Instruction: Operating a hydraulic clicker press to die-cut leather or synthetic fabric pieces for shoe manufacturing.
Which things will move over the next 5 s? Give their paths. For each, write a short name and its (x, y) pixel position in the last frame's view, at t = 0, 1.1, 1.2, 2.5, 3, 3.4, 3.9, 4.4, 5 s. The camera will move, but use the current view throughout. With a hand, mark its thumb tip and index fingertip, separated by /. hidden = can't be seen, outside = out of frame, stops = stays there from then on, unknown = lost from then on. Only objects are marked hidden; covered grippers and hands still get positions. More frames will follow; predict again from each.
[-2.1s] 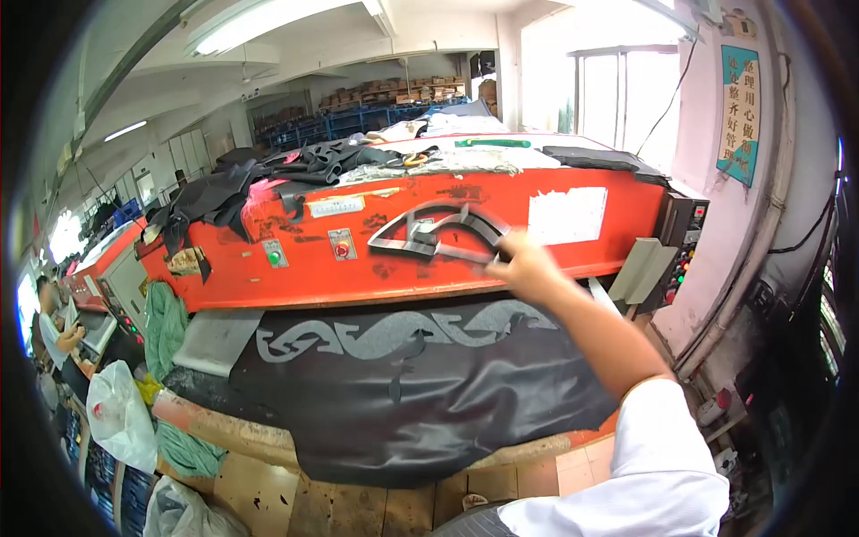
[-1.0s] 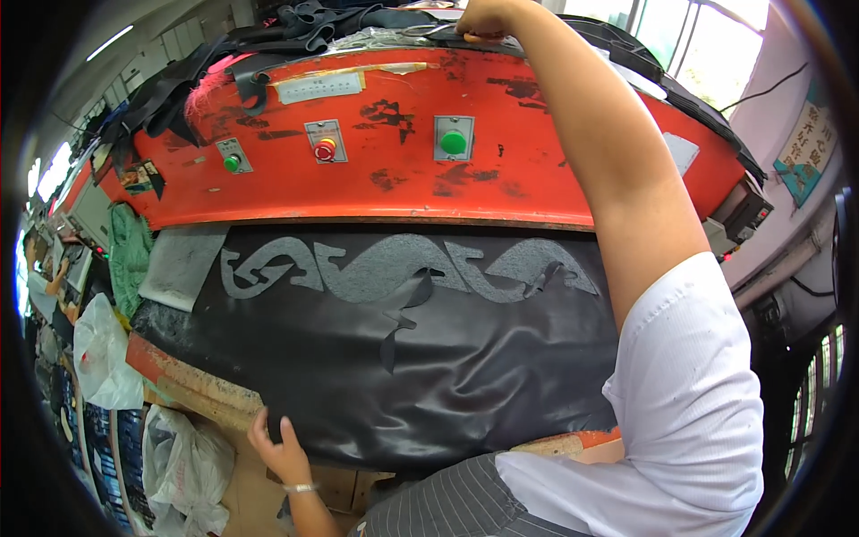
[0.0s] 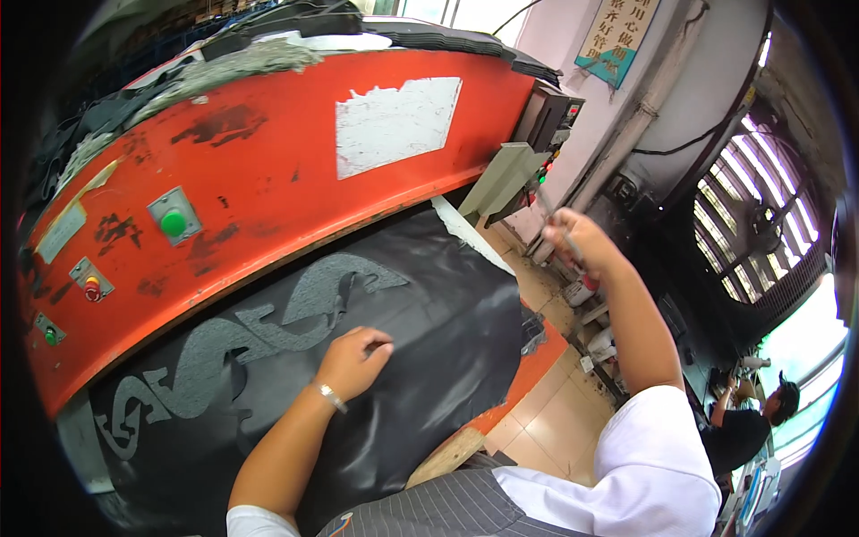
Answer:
orange-handled scissors: (553, 217) (473, 246) (473, 246) (456, 260) (449, 271) (453, 256) (433, 282) (421, 281) (312, 353)
black leather offcut with cut-out holes: (356, 396) (357, 393) (358, 394) (349, 416) (351, 413) (353, 413) (357, 423) (347, 447) (253, 511)
left hand: (388, 349)/(386, 342) (506, 295)/(500, 289) (506, 295)/(500, 290) (510, 328)/(505, 325) (513, 332)/(509, 330) (516, 333)/(514, 329) (535, 343)/(532, 341) (312, 485)/(319, 479) unknown
right hand: (543, 235)/(547, 235) (488, 262)/(492, 237) (489, 262)/(492, 237) (467, 274)/(474, 251) (462, 285)/(469, 252) (460, 275)/(469, 248) (444, 298)/(462, 275) (428, 300)/(442, 285) (306, 375)/(330, 341)

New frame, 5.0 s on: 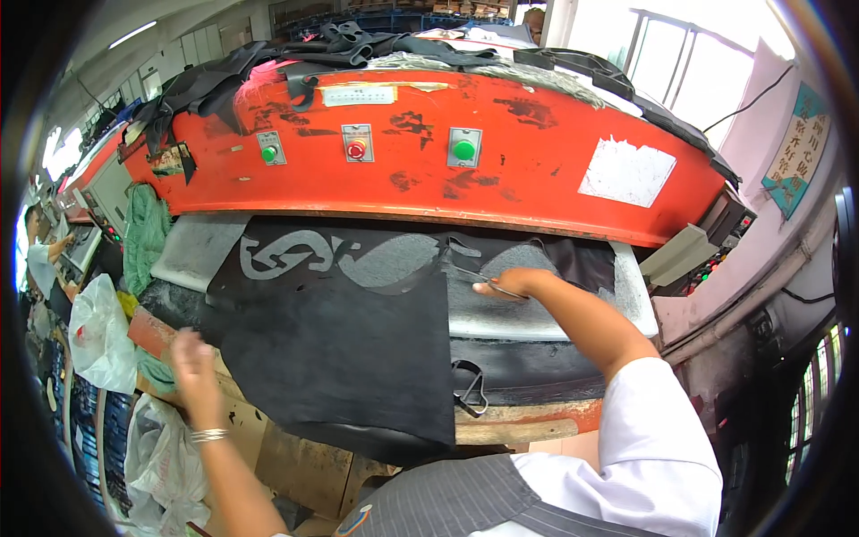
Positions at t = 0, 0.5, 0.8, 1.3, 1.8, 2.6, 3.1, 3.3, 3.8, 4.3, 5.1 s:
orange-handled scissors: (486, 281) (465, 267) (425, 257) (360, 255) (356, 252) (278, 247) (261, 231) (248, 245) (251, 143) (257, 254) (321, 337)
black leather offcut with cut-out holes: (346, 352) (343, 348) (334, 354) (304, 347) (209, 317) (175, 301) (171, 298) (165, 295) (170, 316) (164, 350) (45, 294)
left hand: (207, 349)/(193, 331) (435, 452)/(434, 402) (428, 450)/(433, 426) (361, 427)/(374, 417) (135, 334)/(145, 322) (188, 317)/(183, 305) (179, 308)/(180, 308) (168, 311)/(171, 304) (150, 325)/(152, 322) (101, 343)/(99, 339) (39, 233)/(35, 224)
right hand: (476, 288)/(499, 285) (452, 273)/(481, 278) (410, 265)/(441, 267) (348, 272)/(381, 254) (340, 268)/(375, 260) (261, 251)/(298, 258) (239, 221)/(269, 251) (232, 245)/(264, 256) (224, 163)/(257, 179) (236, 247)/(269, 275) (305, 353)/(335, 352)

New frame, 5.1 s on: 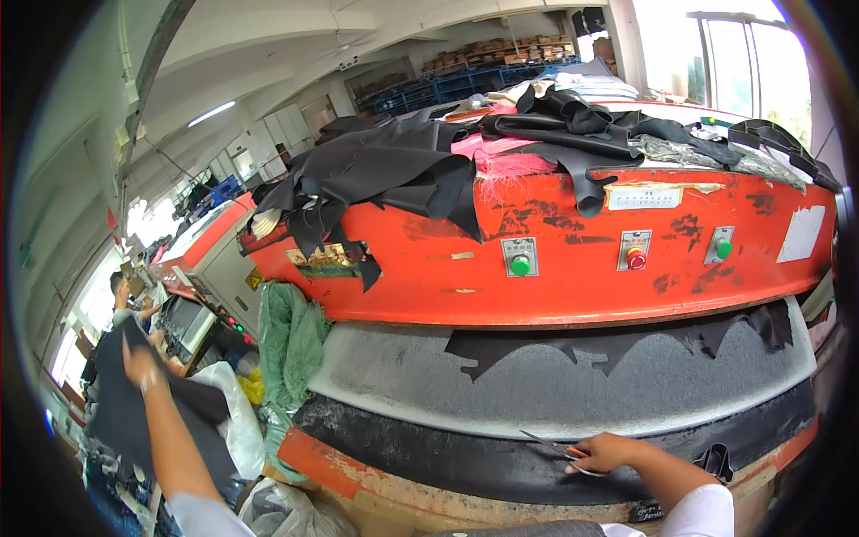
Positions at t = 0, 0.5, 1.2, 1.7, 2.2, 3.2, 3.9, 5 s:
orange-handled scissors: (564, 451) (583, 495) (717, 114) (707, 144) stops
black leather sheet with scalloped edge: (611, 345) (611, 345) (611, 345) (611, 345) (611, 345) (595, 330) (581, 333) (643, 337)
black leather offcut with cut-out holes: (148, 409) (364, 145) (359, 151) stops
left hand: (130, 339)/(122, 325) (369, 153)/(383, 139) (433, 442)/(438, 438) (512, 507)/(497, 511) (496, 481)/(480, 492) (414, 326)/(407, 335) (444, 321)/(437, 330) (408, 358)/(393, 353)
right hand: (562, 474)/(578, 461) (575, 517)/(592, 504) (725, 142)/(725, 123) (718, 196)/(718, 183) (709, 323)/(715, 318) (703, 320)/(710, 314) (695, 329)/(697, 320) (751, 352)/(752, 354)

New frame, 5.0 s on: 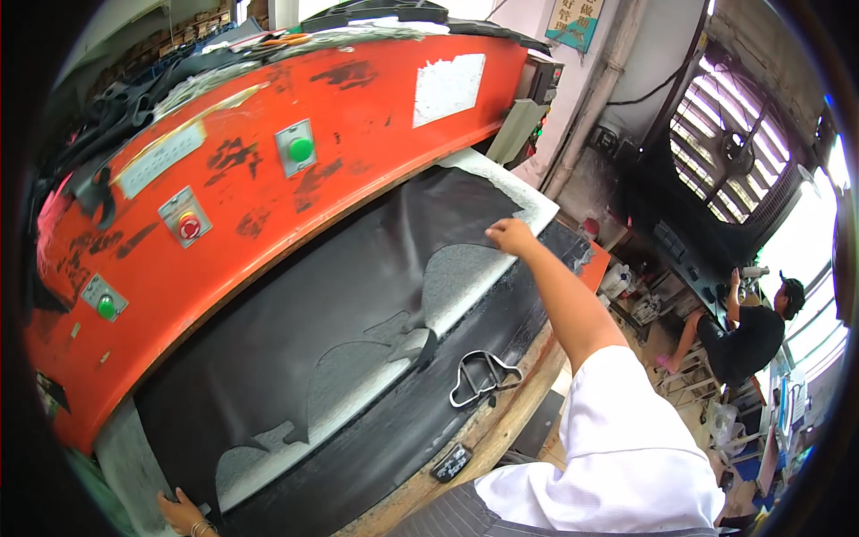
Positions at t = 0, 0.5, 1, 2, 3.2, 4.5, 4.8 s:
large curved metal cutting die: (376, 13) (376, 13) hidden hidden outside (352, 532) (256, 511)
black leather sheet with scalloped edge: (329, 302) (331, 293) (335, 295) (343, 298) (298, 394) (289, 398) (301, 374)
left hand: (172, 491)/(163, 495) (206, 440)/(184, 437) unknown
right hand: (477, 234)/(481, 233) (481, 193)/(498, 188) (555, 197)/(561, 199) (498, 218)/(505, 201) (504, 21)/(514, 6) outside outside/(288, 529)

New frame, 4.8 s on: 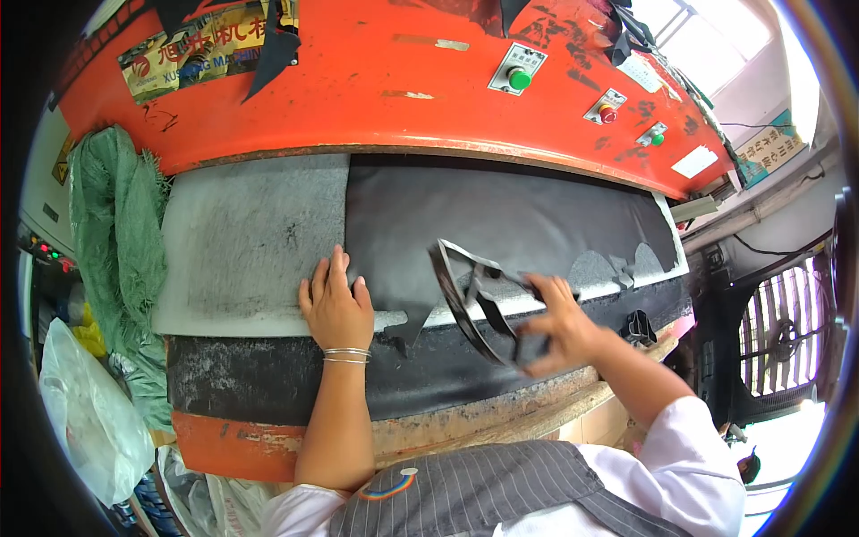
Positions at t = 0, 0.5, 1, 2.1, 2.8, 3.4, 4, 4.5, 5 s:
large curved metal cutting die: (490, 303) (427, 240) (432, 233) (450, 247) (437, 244) (424, 240) (445, 261) (461, 229) (463, 236)
left hand: (357, 282)/(336, 248) (361, 282)/(341, 249) (341, 228)/(344, 190) (372, 233)/(365, 220) (510, 356)/(490, 360) (470, 428)/(453, 432) (392, 357)/(385, 328) (397, 349)/(389, 323) (385, 267)/(378, 256)
right hand: (525, 366)/(521, 332) (462, 286)/(449, 251) (466, 272)/(483, 246) (618, 223)/(631, 202) (612, 305)/(618, 266) (517, 311)/(491, 306) (438, 267)/(433, 254) (510, 224)/(512, 222) (523, 279)/(532, 239)

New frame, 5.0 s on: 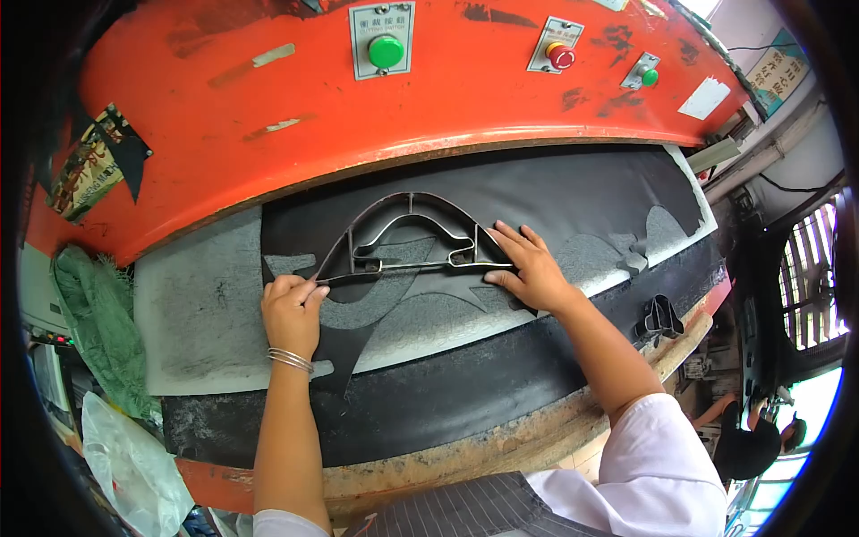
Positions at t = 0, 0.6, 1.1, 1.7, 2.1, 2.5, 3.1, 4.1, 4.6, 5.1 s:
large curved metal cutting die: (411, 242) (410, 237) (413, 246) (408, 233) (405, 225) (401, 217) (379, 262) (500, 189) (490, 186) (504, 193)
left hand: (323, 292)/(314, 282) (322, 287)/(313, 284) (318, 282)/(304, 272) (442, 245)/(414, 275) (430, 440)/(418, 436) (437, 460)/(425, 457) (279, 285)/(294, 259) (485, 237)/(467, 218) (483, 237)/(467, 224) (491, 241)/(477, 228)
right hand: (488, 277)/(490, 227) (488, 269)/(492, 225) (548, 228)/(569, 179) (689, 115)/(704, 111) (407, 447)/(385, 394) (422, 265)/(444, 198) (440, 262)/(423, 217) (559, 222)/(534, 191) (542, 218)/(534, 176) (546, 224)/(554, 198)

